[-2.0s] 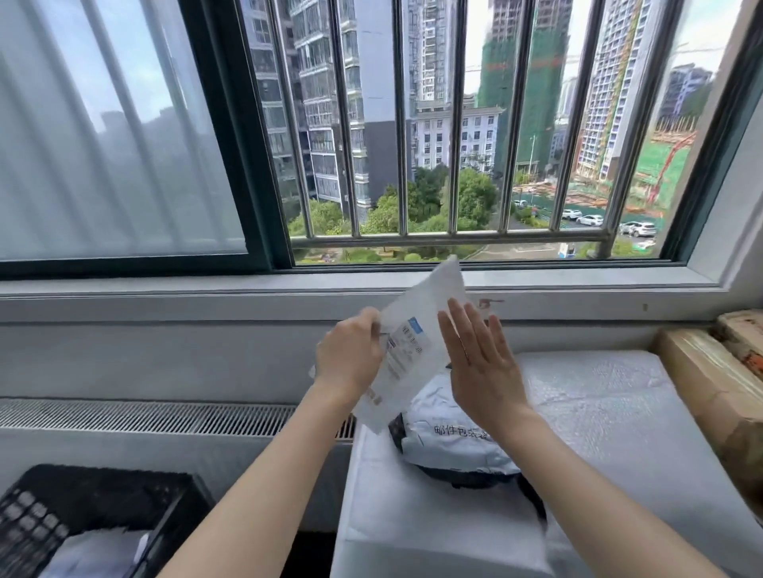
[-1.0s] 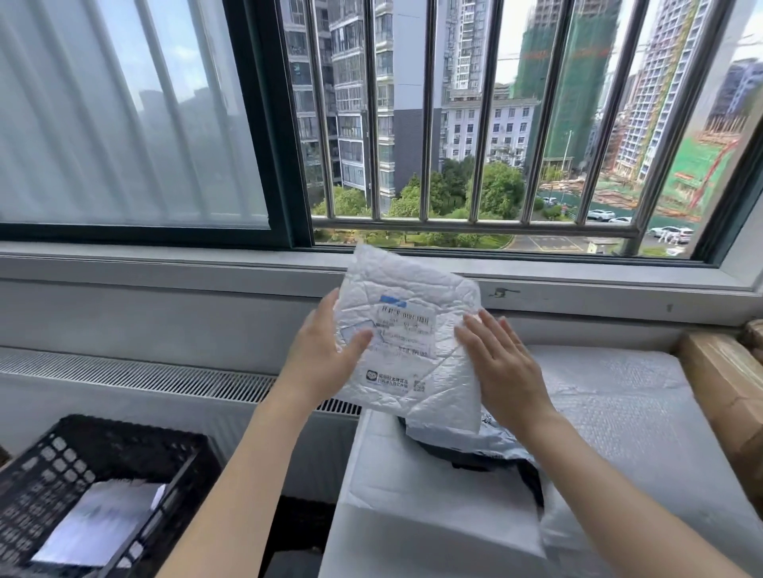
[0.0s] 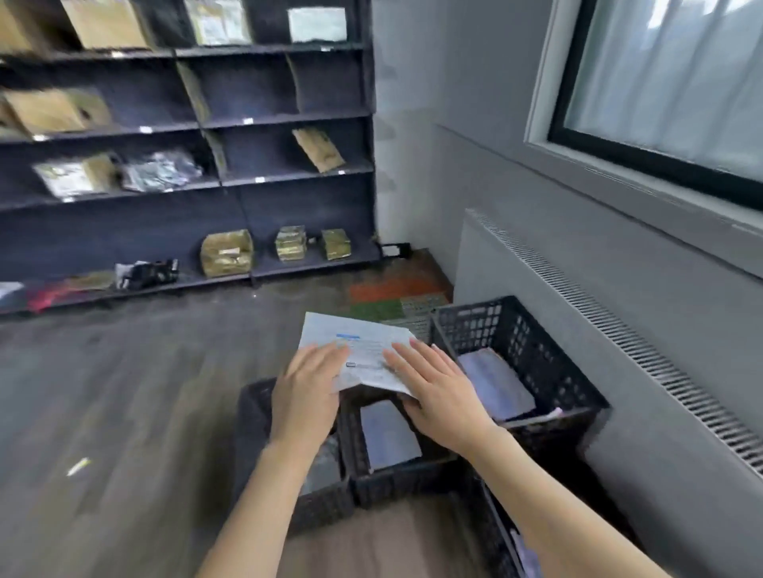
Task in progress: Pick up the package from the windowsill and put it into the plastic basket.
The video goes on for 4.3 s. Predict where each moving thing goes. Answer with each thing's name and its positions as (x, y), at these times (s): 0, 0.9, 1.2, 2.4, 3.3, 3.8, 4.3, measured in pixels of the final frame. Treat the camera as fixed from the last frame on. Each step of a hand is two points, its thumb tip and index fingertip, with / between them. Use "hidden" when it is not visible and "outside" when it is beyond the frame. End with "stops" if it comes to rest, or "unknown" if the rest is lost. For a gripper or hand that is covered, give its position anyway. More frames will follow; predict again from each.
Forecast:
white padded mailer with blue label: (355, 352) (277, 379) (294, 428) (317, 491) (301, 462) (301, 462) hidden
left hand: (319, 397)/(342, 358) (248, 436)/(267, 404) (269, 446)/(285, 423) (300, 497)/(303, 464) (284, 451)/(286, 436) (285, 316)/(287, 303) (439, 408)/(450, 386)
right hand: (405, 400)/(389, 355) (309, 391)/(287, 375) (317, 432)/(298, 420) (329, 480)/(317, 460) (323, 434)/(320, 425) (328, 316)/(327, 303) (551, 468)/(571, 438)

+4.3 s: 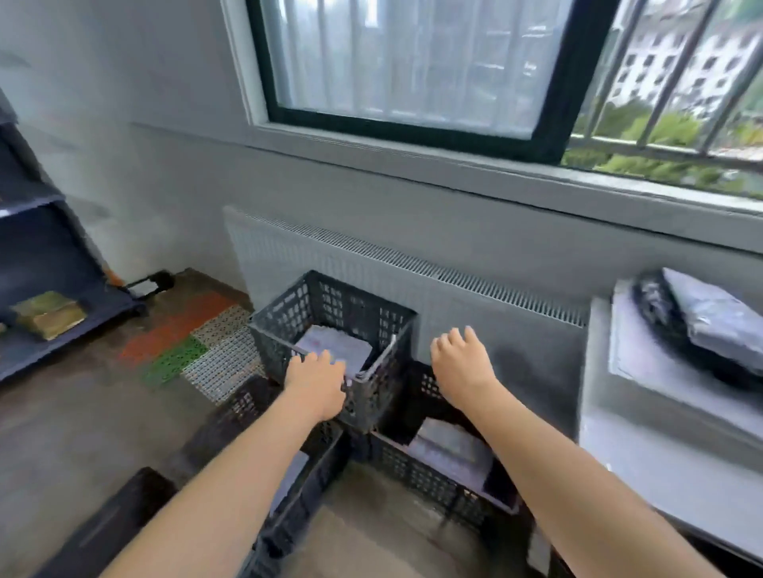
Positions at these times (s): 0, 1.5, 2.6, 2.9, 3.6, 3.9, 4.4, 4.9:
grey China Post mailer bag: (718, 317) outside outside outside (747, 194) (642, 201) (307, 261) (46, 457)
left hand: (345, 386)/(339, 363) (731, 273)/(751, 266) (673, 198)/(683, 207) (666, 209)/(674, 214) (674, 300)/(662, 226) (526, 304)/(580, 233) (265, 377)/(266, 302) outside/(27, 554)
right hand: (444, 365)/(441, 337) outside outside outside (725, 238)/(712, 216) (626, 244)/(609, 223) (335, 286)/(315, 273) (125, 449)/(110, 457)

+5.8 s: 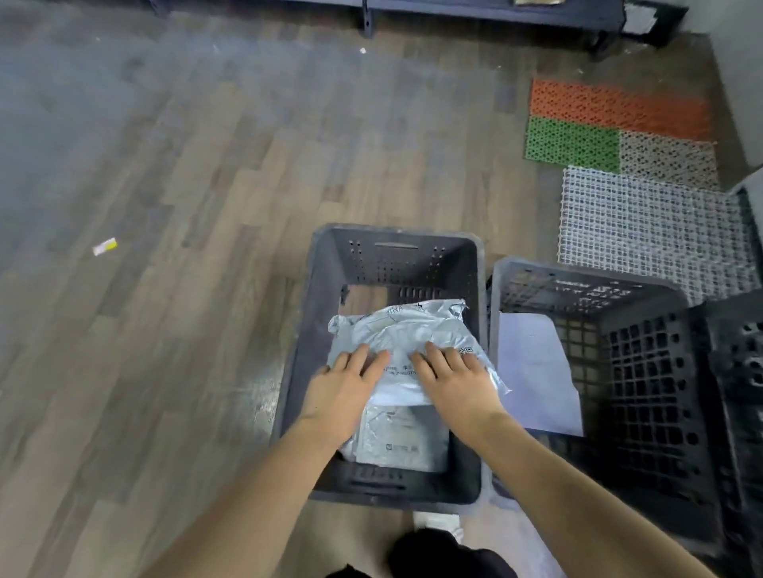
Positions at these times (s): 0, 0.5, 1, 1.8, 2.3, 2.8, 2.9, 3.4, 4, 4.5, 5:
grey China Post mailer bag: (408, 352) (401, 400) (396, 415) (396, 417) (394, 416) (402, 419) stops
left hand: (344, 396)/(384, 339) (363, 424)/(397, 397) (380, 427)/(391, 368) (364, 443)/(392, 405) (364, 440)/(395, 406) (368, 395)/(373, 369) (376, 368)/(377, 336) unknown
right hand: (462, 435)/(433, 369) (426, 431)/(409, 399) (407, 428)/(401, 368) (424, 447)/(412, 397) (424, 439)/(410, 392) (433, 394)/(412, 358) (457, 362)/(433, 320) unknown

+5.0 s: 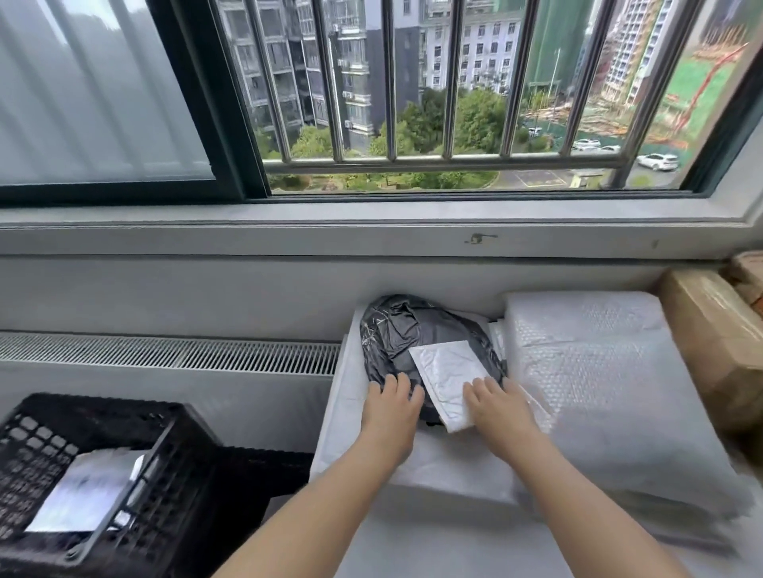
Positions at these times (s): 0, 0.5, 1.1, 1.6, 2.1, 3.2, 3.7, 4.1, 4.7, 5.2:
small white envelope with red stamp: (453, 381) (437, 391) (401, 392) (380, 400) (370, 419) outside outside outside outside outside
left hand: (404, 416)/(414, 377) (389, 413)/(399, 363) (335, 434)/(349, 417) (322, 408)/(350, 408) (308, 424)/(321, 427) outside unknown
right hand: (504, 460)/(487, 400) (483, 419)/(473, 417) (441, 396)/(427, 380) (451, 412)/(414, 358) (427, 435)/(397, 376) outside outside outside outside outside

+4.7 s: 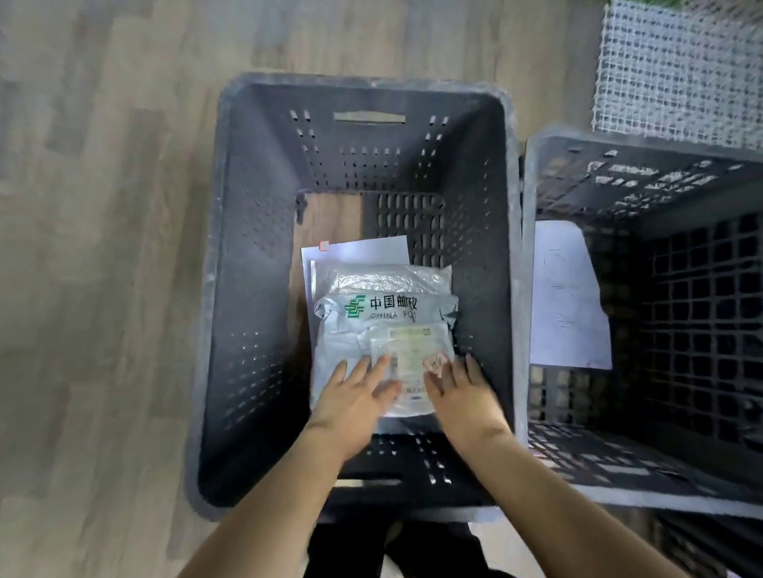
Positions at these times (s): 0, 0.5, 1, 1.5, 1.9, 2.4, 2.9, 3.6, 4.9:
small white envelope with red stamp: (411, 367) (407, 382) (408, 381) (408, 387) (432, 416) (432, 416) hidden hidden hidden
left hand: (357, 405)/(402, 371) (398, 396)/(392, 323) (394, 389)/(396, 331) (362, 396)/(383, 339) (334, 461)/(458, 181) unknown
right hand: (443, 400)/(425, 358) (430, 367)/(415, 321) (428, 367)/(418, 331) (438, 389)/(426, 341) outside/(761, 228) unknown

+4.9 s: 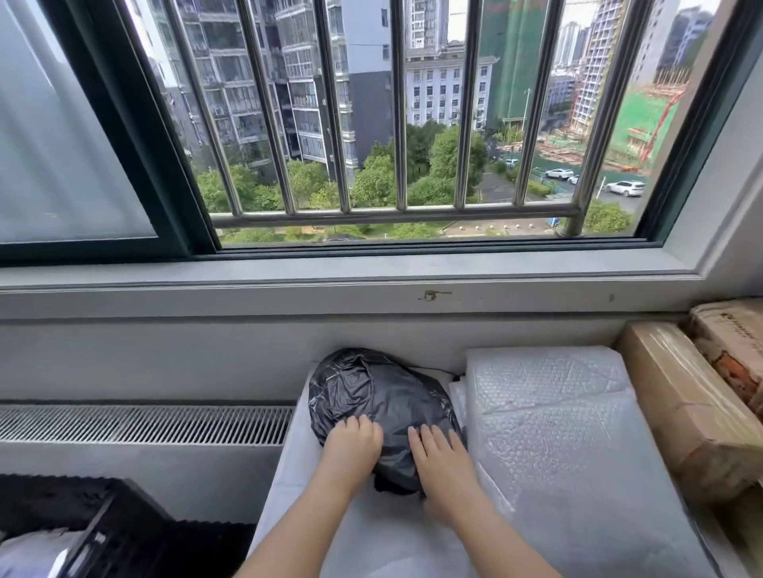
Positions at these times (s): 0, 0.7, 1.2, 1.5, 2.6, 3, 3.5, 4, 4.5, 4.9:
black plastic-wrapped parcel: (381, 411) (320, 439) (223, 462) (211, 463) (209, 465) (237, 486) (198, 454) (94, 414) (39, 457) outside
left hand: (355, 464)/(358, 465) (272, 452)/(250, 415) (163, 426)/(171, 499) (160, 483)/(149, 498) (91, 459)/(101, 468) (153, 478)/(193, 449) (136, 441)/(158, 422) outside outside unknown
right hand: (420, 515)/(423, 434) (376, 454)/(356, 424) (276, 437)/(266, 416) (298, 477)/(268, 449) (339, 452)/(307, 400) (343, 422)/(326, 423) (266, 426)/(252, 370) (281, 404)/(254, 362) (224, 438)/(179, 400) outside

